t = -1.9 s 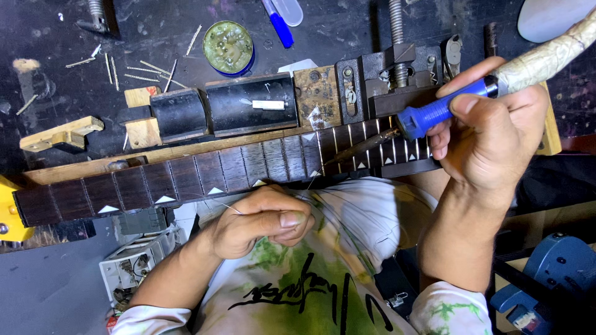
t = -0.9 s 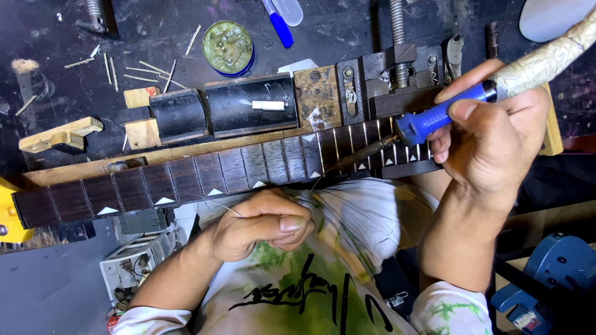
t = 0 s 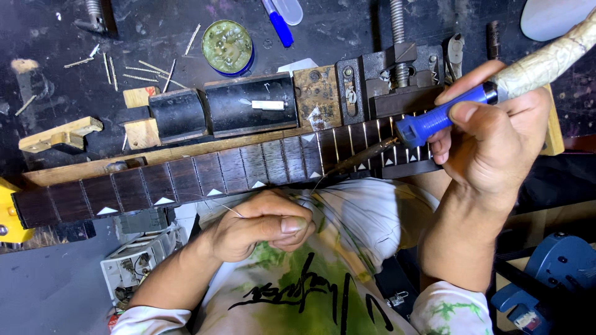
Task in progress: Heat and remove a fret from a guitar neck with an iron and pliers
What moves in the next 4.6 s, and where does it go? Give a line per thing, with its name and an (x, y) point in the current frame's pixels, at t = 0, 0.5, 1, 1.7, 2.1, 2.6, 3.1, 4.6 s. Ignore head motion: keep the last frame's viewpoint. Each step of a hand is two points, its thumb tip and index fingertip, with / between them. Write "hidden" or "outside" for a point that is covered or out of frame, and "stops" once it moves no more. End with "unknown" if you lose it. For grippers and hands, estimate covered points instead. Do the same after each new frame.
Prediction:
soldering iron with blue handle: (449, 111) (448, 111) (448, 107) (449, 103) (449, 107) (452, 97) (449, 106) (449, 101)
thin solder wire: (236, 213) (222, 223) (276, 229) hidden hidden (162, 295) (229, 259) (225, 204)
left hand: (299, 223)/(272, 240) (286, 230)/(261, 249) (290, 245)/(306, 230) (237, 282)/(293, 253) (223, 279)/(280, 221) (217, 278)/(268, 219) (180, 323)/(234, 324) (188, 241)/(236, 218)
right hand: (452, 109)/(441, 100) (452, 109)/(441, 100) (453, 101)/(443, 94) (458, 98)/(445, 90) (455, 101)/(442, 91) (460, 92)/(447, 84) (455, 100)/(443, 94) (458, 96)/(445, 90)

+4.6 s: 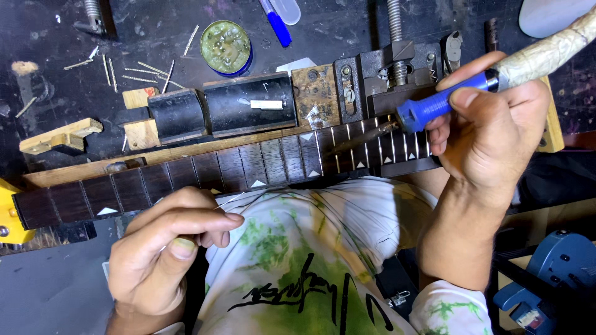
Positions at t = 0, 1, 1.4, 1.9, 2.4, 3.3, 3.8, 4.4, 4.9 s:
soldering iron with blue handle: (447, 100) (448, 101) (448, 103) (446, 100) (448, 92) (449, 87) (449, 92) (449, 91) (446, 98)
thin solder wire: (223, 204) (166, 160) (164, 156) (162, 155) stops
left hand: (187, 241)/(235, 218) (114, 190)/(165, 175) (113, 185)/(162, 171) (110, 186)/(159, 169) (109, 184)/(158, 168) stops
right hand: (456, 94)/(443, 88) (457, 96)/(444, 88) (458, 96)/(442, 89) (455, 96)/(443, 88) (458, 84)/(443, 81) (460, 80)/(442, 85) (458, 85)/(440, 83) (461, 81)/(439, 80) (454, 92)/(441, 89)

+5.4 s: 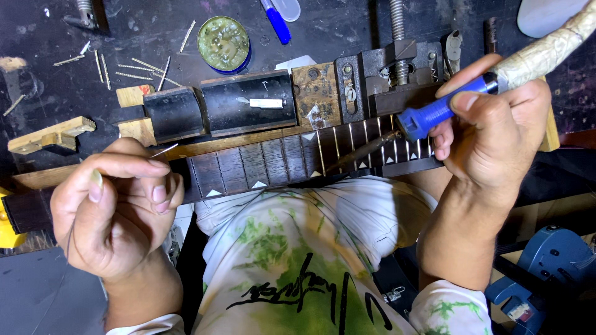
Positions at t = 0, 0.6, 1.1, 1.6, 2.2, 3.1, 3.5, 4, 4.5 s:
soldering iron with blue handle: (447, 107) outside outside outside outside outside outside outside outside
thin solder wire: (158, 154) (3, 210) outside outside outside outside outside hidden hidden
left hand: (106, 185)/(157, 168) outside/(10, 245) outside outside outside outside outside outside outside/(7, 281)
right hand: (456, 99)/(441, 95) outside unknown

